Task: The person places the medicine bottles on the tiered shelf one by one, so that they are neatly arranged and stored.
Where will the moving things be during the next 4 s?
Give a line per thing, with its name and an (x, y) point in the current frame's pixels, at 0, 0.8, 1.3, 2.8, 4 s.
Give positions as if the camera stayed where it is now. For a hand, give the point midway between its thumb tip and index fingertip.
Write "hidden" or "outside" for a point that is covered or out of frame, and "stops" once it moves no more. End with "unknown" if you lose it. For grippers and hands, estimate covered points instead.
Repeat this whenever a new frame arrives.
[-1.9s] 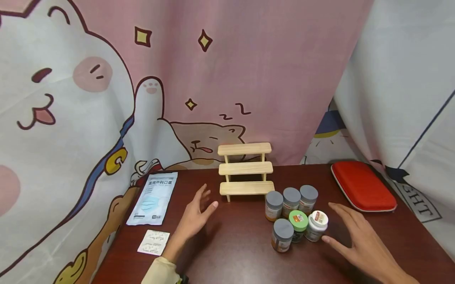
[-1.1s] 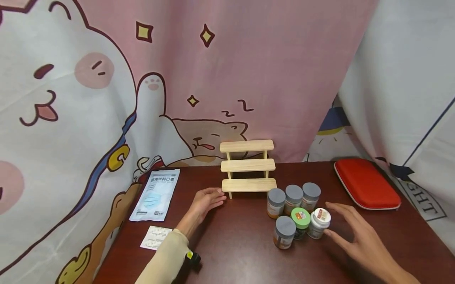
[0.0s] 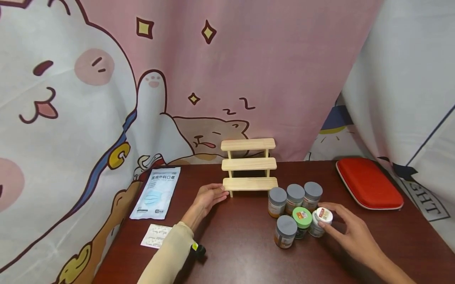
white medicine bottle: (321, 222) (325, 203) (308, 180) (247, 135) (233, 134)
right hand: (323, 215) (330, 197) (317, 178) (259, 129) (237, 126)

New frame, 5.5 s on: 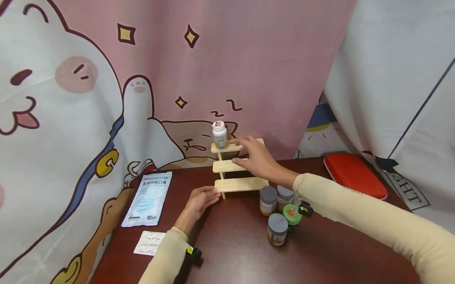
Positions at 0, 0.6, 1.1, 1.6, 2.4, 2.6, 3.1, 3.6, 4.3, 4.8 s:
green-lidded dark bottle: (291, 219) (291, 219) (291, 219) (292, 219) (292, 218) (294, 215) (297, 202) (288, 175) (258, 143) (243, 134)
right hand: (236, 151) (272, 187) (289, 204) (294, 213) (296, 214) (298, 209) (296, 190) (292, 164) (265, 136) (251, 130)

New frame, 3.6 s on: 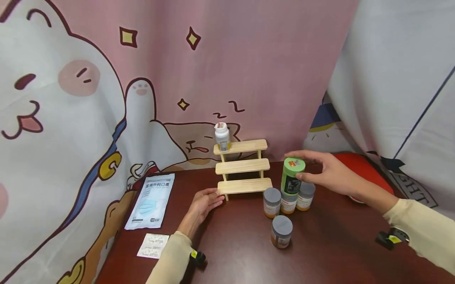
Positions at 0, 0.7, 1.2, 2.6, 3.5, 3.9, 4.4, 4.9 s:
green-lidded dark bottle: (292, 177) (261, 144) (245, 136) (238, 134) stops
right hand: (295, 166) (268, 137) (254, 131) (242, 127) (255, 160) (263, 180) (276, 205) (281, 222)

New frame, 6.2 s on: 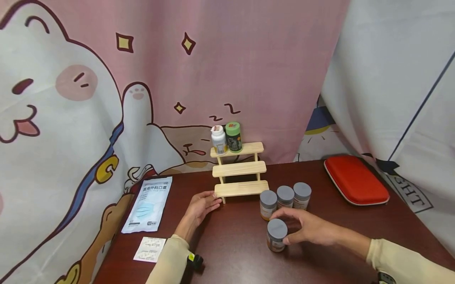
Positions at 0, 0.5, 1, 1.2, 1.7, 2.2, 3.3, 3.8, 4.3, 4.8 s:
gray-lidded medicine bottle: (277, 235) (274, 233) (272, 213) (271, 201) (266, 169) (259, 150) (254, 136) stops
right hand: (282, 231) (280, 228) (277, 203) (277, 190) (271, 159) (265, 141) (259, 128) (260, 125) (265, 128) (283, 142)

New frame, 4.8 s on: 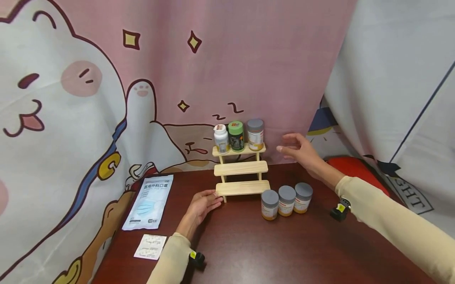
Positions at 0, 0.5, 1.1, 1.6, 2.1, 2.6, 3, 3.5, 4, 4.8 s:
gray-lidded medicine bottle: (302, 198) (302, 198) (302, 198) (302, 198) (302, 198) (302, 196) (297, 181) (285, 163) (258, 154) (233, 158)
right hand: (286, 142) (295, 159) (301, 179) (303, 188) (306, 191) (307, 188) (302, 174) (289, 155) (263, 146) (239, 154)

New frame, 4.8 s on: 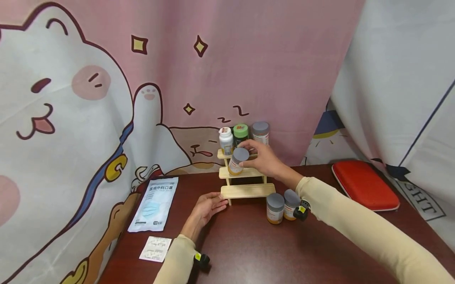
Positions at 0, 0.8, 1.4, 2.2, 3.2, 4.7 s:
gray-lidded medicine bottle: (238, 161) (230, 162) stops
right hand: (244, 156) (235, 155) (232, 154) (240, 158) (277, 174) (293, 199)

